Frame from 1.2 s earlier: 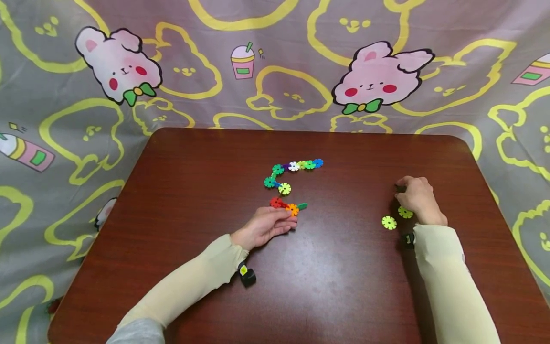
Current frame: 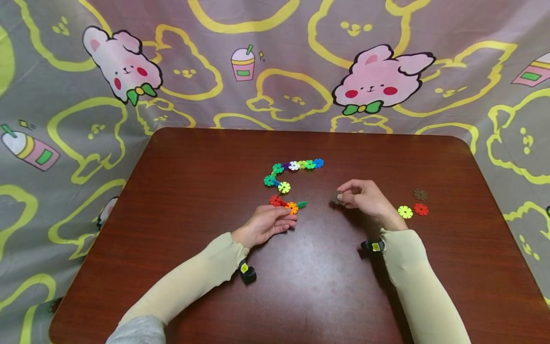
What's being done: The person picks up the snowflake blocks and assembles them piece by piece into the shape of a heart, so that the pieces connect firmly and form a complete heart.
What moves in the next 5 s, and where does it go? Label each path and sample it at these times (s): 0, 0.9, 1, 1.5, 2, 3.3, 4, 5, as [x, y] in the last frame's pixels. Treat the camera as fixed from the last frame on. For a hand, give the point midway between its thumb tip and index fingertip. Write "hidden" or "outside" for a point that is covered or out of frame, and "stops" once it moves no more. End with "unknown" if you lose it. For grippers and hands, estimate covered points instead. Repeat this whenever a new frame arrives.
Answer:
gray snowflake block: [338, 199] [311, 202] stops
right hand: [339, 195] [314, 200] [313, 199] [311, 201] [312, 203] [309, 204] [310, 206] [420, 187]

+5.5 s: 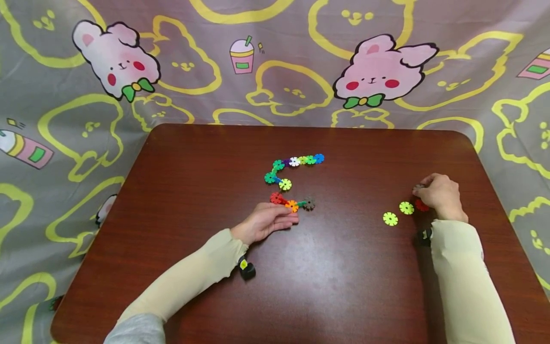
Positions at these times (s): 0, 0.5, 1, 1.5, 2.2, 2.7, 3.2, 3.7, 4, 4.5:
brown snowflake block: [419, 187] [360, 189] [324, 198] [319, 200] [317, 202] stops
right hand: [417, 190] [365, 191] [328, 200] [322, 202] [319, 203] stops

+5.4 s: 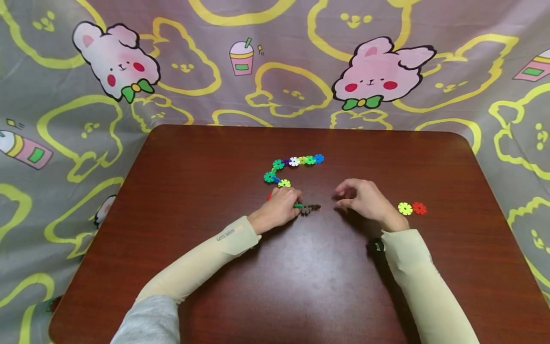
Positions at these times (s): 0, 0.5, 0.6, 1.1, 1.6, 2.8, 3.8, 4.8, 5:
red snowflake block: [419, 208] [417, 206] [416, 205] [417, 206] [411, 195] [325, 205] stops
right hand: [337, 200] [404, 201] [410, 205] [415, 208] [408, 198] [327, 204] stops

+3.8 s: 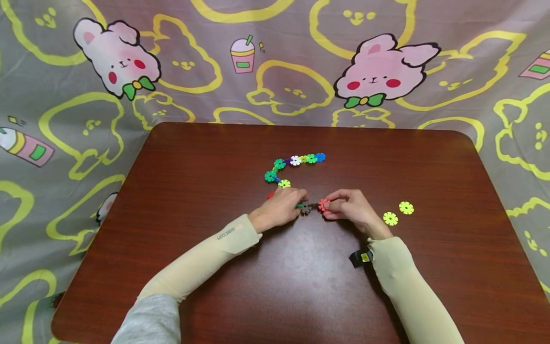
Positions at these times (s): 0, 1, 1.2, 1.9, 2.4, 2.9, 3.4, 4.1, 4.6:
right hand: [325, 203] [325, 204] [325, 204] [325, 204] [323, 203] [322, 203] [321, 203] [320, 203] [344, 201]

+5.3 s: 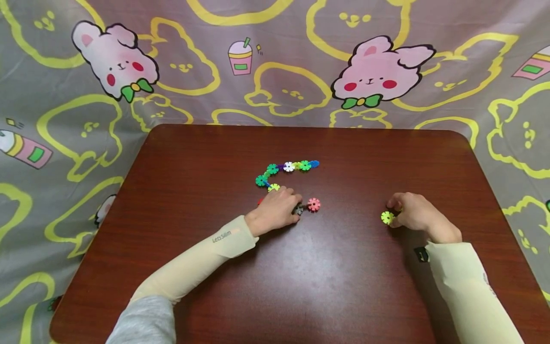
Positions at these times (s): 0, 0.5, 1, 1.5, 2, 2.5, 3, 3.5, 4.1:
yellow-green snowflake block: [388, 218] [385, 215] [366, 210] [330, 204] [325, 202] [325, 201] [323, 202] stops
right hand: [390, 217] [386, 218] [368, 211] [331, 204] [327, 203] [326, 203] [324, 204] stops

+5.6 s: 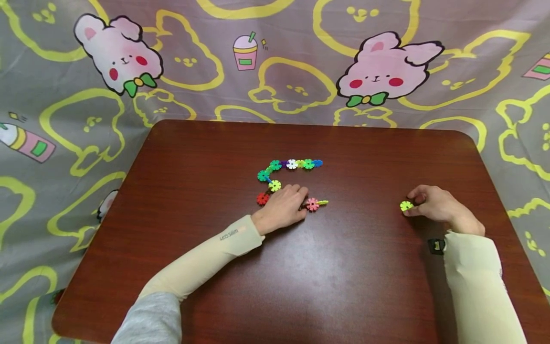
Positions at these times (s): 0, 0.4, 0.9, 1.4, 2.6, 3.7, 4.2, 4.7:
yellow-green snowflake block: [407, 205] [405, 206] [401, 201] [387, 200] [333, 201] [331, 203] stops
right hand: [407, 206] [407, 207] [401, 205] [386, 203] [337, 200] [333, 202] stops

